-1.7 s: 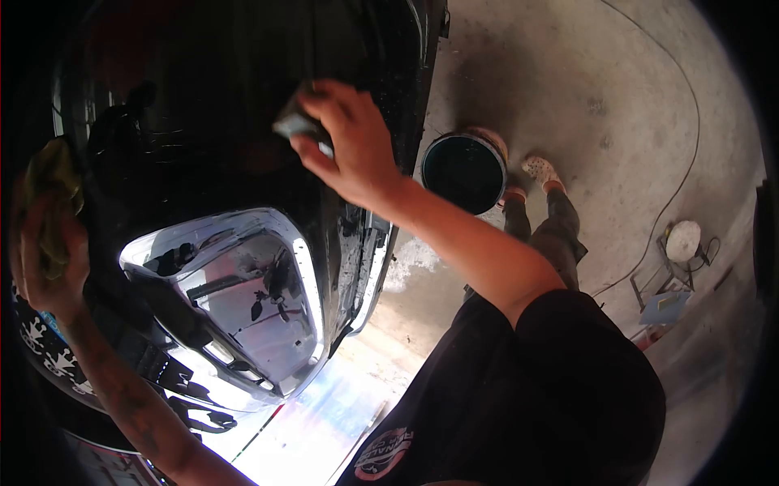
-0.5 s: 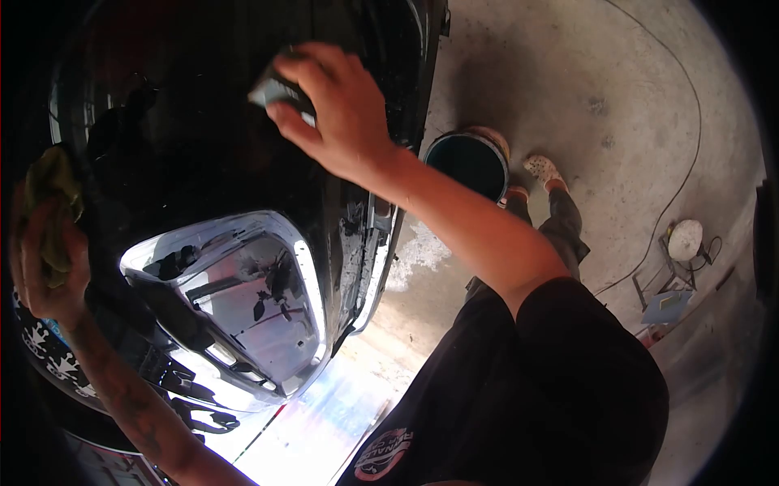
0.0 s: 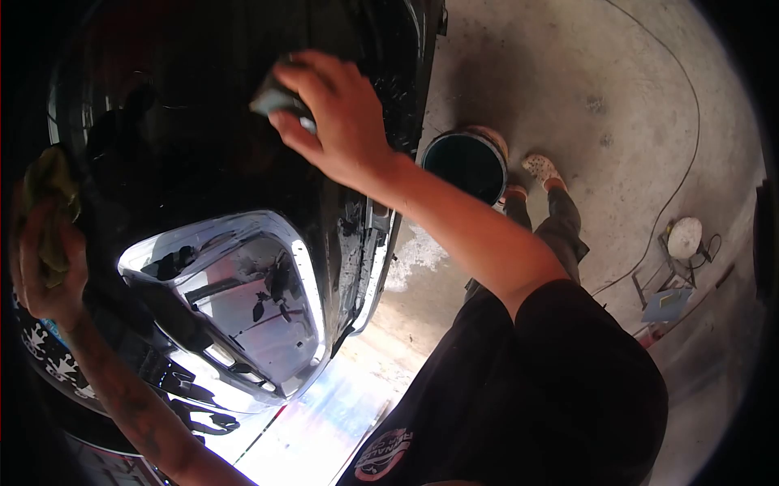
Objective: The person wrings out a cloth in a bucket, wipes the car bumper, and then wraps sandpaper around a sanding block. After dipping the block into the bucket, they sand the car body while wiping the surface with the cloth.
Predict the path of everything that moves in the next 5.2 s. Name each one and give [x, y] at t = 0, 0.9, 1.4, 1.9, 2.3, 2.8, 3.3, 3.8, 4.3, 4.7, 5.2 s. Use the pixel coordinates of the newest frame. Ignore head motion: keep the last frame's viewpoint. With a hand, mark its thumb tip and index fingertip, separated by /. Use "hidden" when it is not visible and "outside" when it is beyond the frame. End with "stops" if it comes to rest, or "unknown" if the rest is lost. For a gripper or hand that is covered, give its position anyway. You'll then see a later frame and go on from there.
yellow-green cloth: [50, 197] [51, 195] [50, 193] [50, 195] [49, 194] [50, 194] [49, 194] [49, 194] [49, 193] [49, 193] [68, 204]
gray sandpaper sheet with yellow backing: [276, 98] [305, 144] [307, 151] [302, 124] [292, 65] [296, 117] [304, 158] [297, 123] [297, 90] [294, 105] [290, 150]
dark green sanding block: [290, 100] [317, 146] [319, 152] [315, 126] [308, 68] [310, 119] [315, 159] [309, 125] [313, 92] [308, 106] [306, 149]
left hand: [56, 217]/[42, 198] [49, 222]/[37, 208] [50, 220]/[38, 207] [45, 220]/[33, 207] [48, 222]/[36, 210] [48, 222]/[36, 209] [45, 221]/[33, 207] [48, 221]/[37, 207] [47, 222]/[36, 209] [49, 222]/[37, 210] [72, 226]/[50, 217]
right hand: [282, 120]/[282, 78] [305, 162]/[307, 121] [305, 169]/[309, 129] [302, 147]/[308, 108] [293, 96]/[302, 53] [297, 140]/[303, 100] [305, 172]/[304, 136] [299, 145]/[302, 107] [298, 119]/[304, 80] [296, 126]/[300, 87] [289, 160]/[296, 120]

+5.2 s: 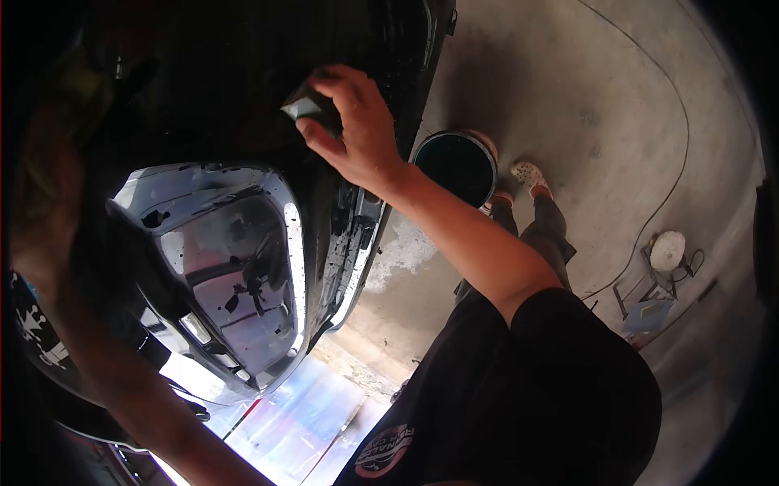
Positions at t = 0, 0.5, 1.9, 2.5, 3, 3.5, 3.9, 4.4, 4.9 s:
yellow-green cloth: [73, 103] [353, 280] [384, 305] [391, 296] [394, 294] [395, 291] [377, 310] [392, 330] [392, 347]
gray sandpaper sheet with yellow backing: [304, 106] [312, 99] [313, 80] [308, 114] [311, 95] [318, 86] [394, 289] [398, 296] [394, 313]
dark green sanding block: [320, 107] [326, 100] [330, 82] [325, 118] [329, 102] [337, 94] hidden hidden hidden
left hand: [69, 129]/[51, 113] [355, 303]/[347, 290] [384, 318]/[378, 307] [388, 310]/[383, 298] [393, 307]/[388, 295] [390, 306]/[375, 271] [388, 314]/[359, 266] [389, 321]/[382, 299] [384, 337]/[381, 322]
right hand: [300, 117]/[316, 76] [310, 108]/[323, 70] [305, 96]/[319, 66] [309, 123]/[317, 94] [309, 112]/[321, 78] [315, 109]/[326, 75] [375, 287]/[375, 276] [382, 275]/[385, 273] outside

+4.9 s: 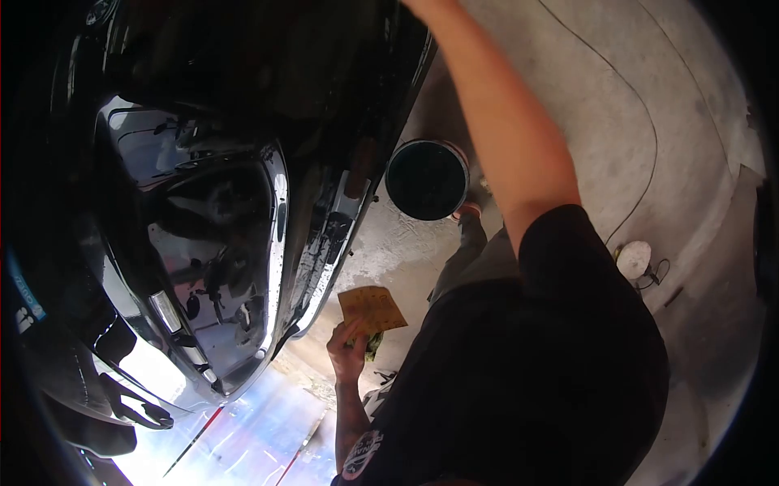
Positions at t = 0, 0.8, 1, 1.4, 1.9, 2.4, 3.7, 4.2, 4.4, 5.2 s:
yellow-green cloth: [370, 345] [388, 354] [399, 341] [394, 331] [421, 354] [421, 358] [331, 353] [329, 343] [318, 340] [268, 322]
gray sandpaper sheet with yellow backing: [371, 310] [381, 316] [396, 298] [419, 304] [395, 317] [389, 319] [312, 325] [296, 315] [295, 310] [359, 267]
dark green sanding block: hidden [533, 164] [503, 154] [423, 285] [397, 311] [384, 311] hidden hidden hidden [367, 273]
left hand: [362, 335]/[359, 318] [373, 345]/[368, 328] [386, 330]/[382, 311] [416, 329]/[408, 308] [408, 348]/[367, 273] [410, 351]/[368, 281] [323, 344]/[310, 316] [296, 338]/[291, 299] [289, 336]/[284, 292] [261, 325]/[251, 296]
right hand: outside [517, 164]/[528, 136] [499, 174]/[498, 140] [432, 307]/[405, 271] [413, 336]/[375, 304] [398, 334]/[369, 301] [355, 345]/[320, 339] [349, 328]/[318, 325] [346, 327]/[322, 314] [360, 300]/[353, 259]

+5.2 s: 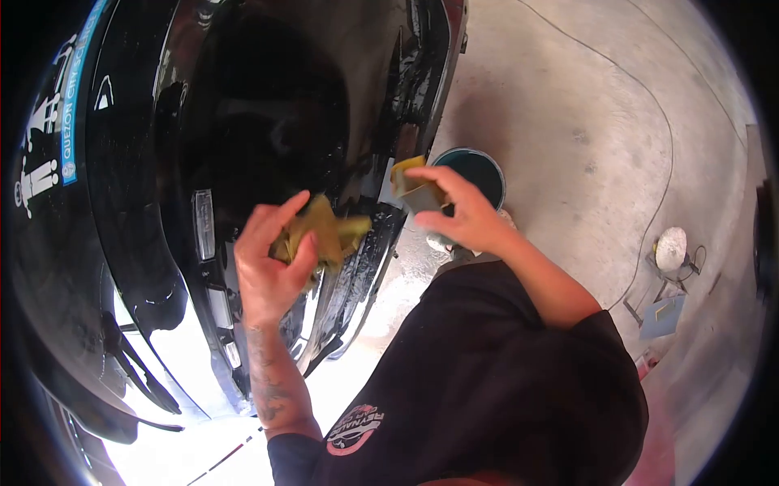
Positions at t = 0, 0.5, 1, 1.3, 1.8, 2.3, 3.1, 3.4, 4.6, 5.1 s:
yellow-green cloth: [319, 234] [286, 113] [279, 250] [312, 267] [312, 242] [315, 242] [319, 248] [332, 263] [360, 284] [361, 283]
gray sandpaper sheet with yellow backing: [416, 186] [417, 157] [303, 154] [297, 147] [288, 139] [289, 138] [287, 170] [284, 138] [298, 165] [285, 131]
dark green sanding block: [425, 192] [428, 154] [312, 155] [306, 147] [296, 138] [297, 137] [297, 169] [297, 142] [306, 165] [294, 131]
left hand: [309, 241]/[307, 197] [296, 131]/[299, 116] [281, 268]/[284, 239] [312, 286]/[311, 256] [314, 262]/[309, 239] [315, 262]/[311, 237] [317, 269]/[313, 244] [333, 286]/[325, 260] [357, 304]/[352, 273] [358, 303]/[354, 274]
right hand: [418, 224]/[411, 179] [409, 170]/[412, 134] [309, 178]/[306, 147] [300, 174]/[299, 147] [296, 165]/[291, 138] [301, 164]/[290, 140] [288, 186]/[289, 159] [278, 159]/[293, 131] [302, 181]/[304, 159] [300, 159]/[296, 139]

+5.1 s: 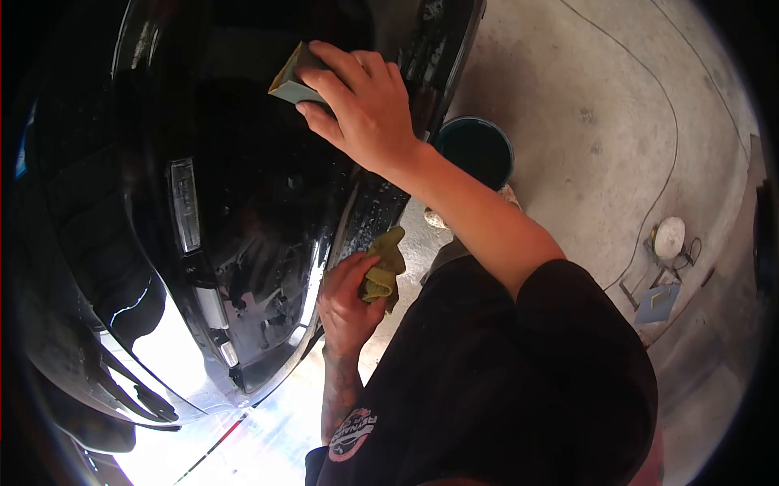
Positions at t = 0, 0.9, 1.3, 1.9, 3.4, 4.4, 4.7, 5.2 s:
gray sandpaper sheet with yellow backing: [296, 78] [320, 85] [324, 127] [301, 65] [292, 96] [305, 90] [306, 106] [310, 100]
dark green sanding block: [308, 78] [331, 84] [336, 128] [321, 67] [310, 99] [323, 94] [325, 109] [328, 103]
right hand: [312, 115]/[311, 87] [332, 109]/[325, 83] [328, 142]/[333, 112] [292, 94]/[316, 62] [285, 120]/[310, 85] [298, 123]/[321, 91] [305, 134]/[322, 105] [307, 123]/[324, 91]

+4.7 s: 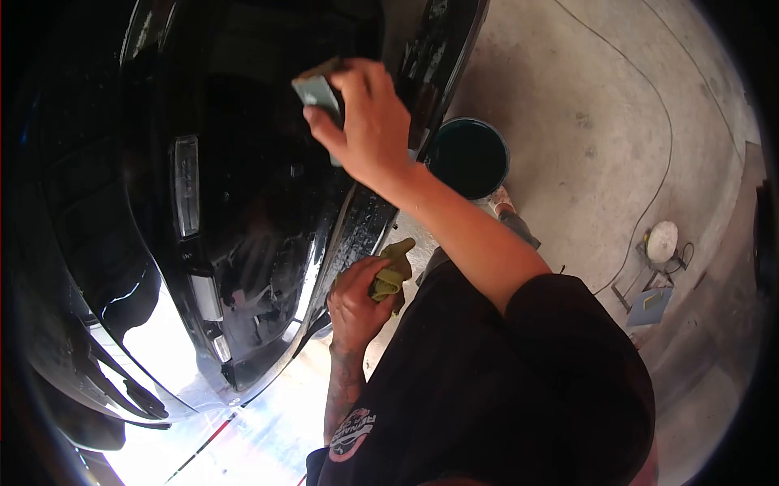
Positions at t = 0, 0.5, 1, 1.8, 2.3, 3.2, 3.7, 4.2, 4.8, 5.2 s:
gray sandpaper sheet with yellow backing: [316, 92] [321, 86] [318, 73] [300, 57] [298, 77] [293, 100] [313, 62] [327, 71] [310, 66] [292, 53]
dark green sanding block: [335, 96] [339, 90] [333, 73] [315, 58] [313, 77] [310, 103] [333, 67] [346, 75] [327, 66] [308, 53]
right hand: [313, 121]/[333, 92] [316, 109]/[336, 77] [315, 96]/[330, 60] [313, 88]/[320, 53] [302, 108]/[313, 72] [291, 117]/[308, 80] [306, 93]/[329, 61] [321, 99]/[342, 71] [310, 92]/[325, 58] [303, 84]/[314, 49]

